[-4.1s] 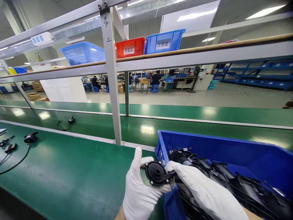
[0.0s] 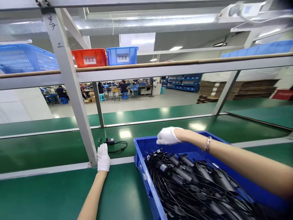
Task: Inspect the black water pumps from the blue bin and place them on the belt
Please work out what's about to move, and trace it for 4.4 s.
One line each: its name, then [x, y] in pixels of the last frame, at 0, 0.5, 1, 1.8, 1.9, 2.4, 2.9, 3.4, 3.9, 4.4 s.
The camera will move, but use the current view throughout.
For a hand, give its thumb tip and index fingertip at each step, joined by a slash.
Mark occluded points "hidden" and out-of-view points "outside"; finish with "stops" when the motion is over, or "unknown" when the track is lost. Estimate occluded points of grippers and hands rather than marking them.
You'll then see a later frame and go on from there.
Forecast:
black water pump with cable: hidden [169, 161] [132, 159] [133, 167] [132, 168] [137, 172] [146, 171] [146, 170] [147, 171] [148, 172]
left hand: [105, 154]/[105, 144] [117, 153]/[114, 145] [138, 164]/[132, 150] [120, 156]/[137, 153] [117, 156]/[135, 151] [129, 167]/[131, 147] [157, 184]/[129, 146] [158, 185]/[134, 146] [160, 189]/[136, 146] [160, 192]/[136, 148]
right hand: [154, 144]/[161, 143] [166, 162]/[173, 168] [141, 174]/[138, 145] [150, 186]/[154, 193] [148, 191]/[156, 201] [156, 170]/[151, 179] [161, 163]/[156, 174] [158, 164]/[159, 178] stops

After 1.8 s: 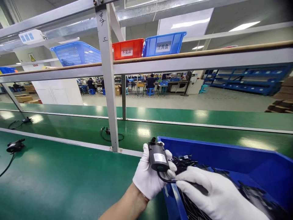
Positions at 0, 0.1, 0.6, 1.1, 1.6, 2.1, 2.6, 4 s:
black water pump with cable: [158, 157] [156, 158] [162, 163] [171, 165] [171, 164] [173, 166] stops
left hand: [146, 144]/[164, 146] [144, 143]/[162, 144] [156, 156]/[159, 139] [184, 180]/[156, 137] [185, 182]/[161, 139] [186, 186]/[163, 140] [185, 188]/[165, 141] [188, 189]/[165, 140]
right hand: [174, 179]/[177, 187] [172, 183]/[178, 194] [184, 167]/[176, 174] [191, 163]/[182, 172] [188, 163]/[185, 177] [188, 164]/[184, 175] [190, 164]/[185, 176] [186, 163]/[187, 178]

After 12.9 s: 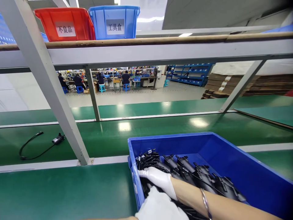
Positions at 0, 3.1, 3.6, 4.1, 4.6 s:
bundle of black pump cables: [153, 186] hidden outside hidden hidden

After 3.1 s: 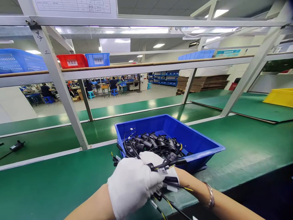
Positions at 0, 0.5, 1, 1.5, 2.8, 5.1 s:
bundle of black pump cables: [153, 174] [143, 175] [140, 177] [137, 175] [140, 175] [132, 161]
left hand: [162, 181]/[158, 180] [142, 168]/[144, 169] [137, 165]/[138, 169] [132, 168]/[132, 172] [136, 169]/[137, 169] [123, 184]/[129, 185]

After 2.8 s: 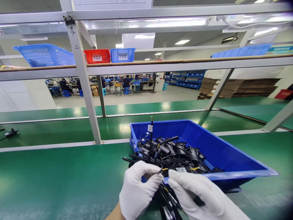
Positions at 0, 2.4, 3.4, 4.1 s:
bundle of black pump cables: [160, 180] [151, 163] stops
left hand: [161, 174]/[160, 174] [147, 187]/[153, 190] [138, 151]/[147, 190] [127, 128]/[138, 140]

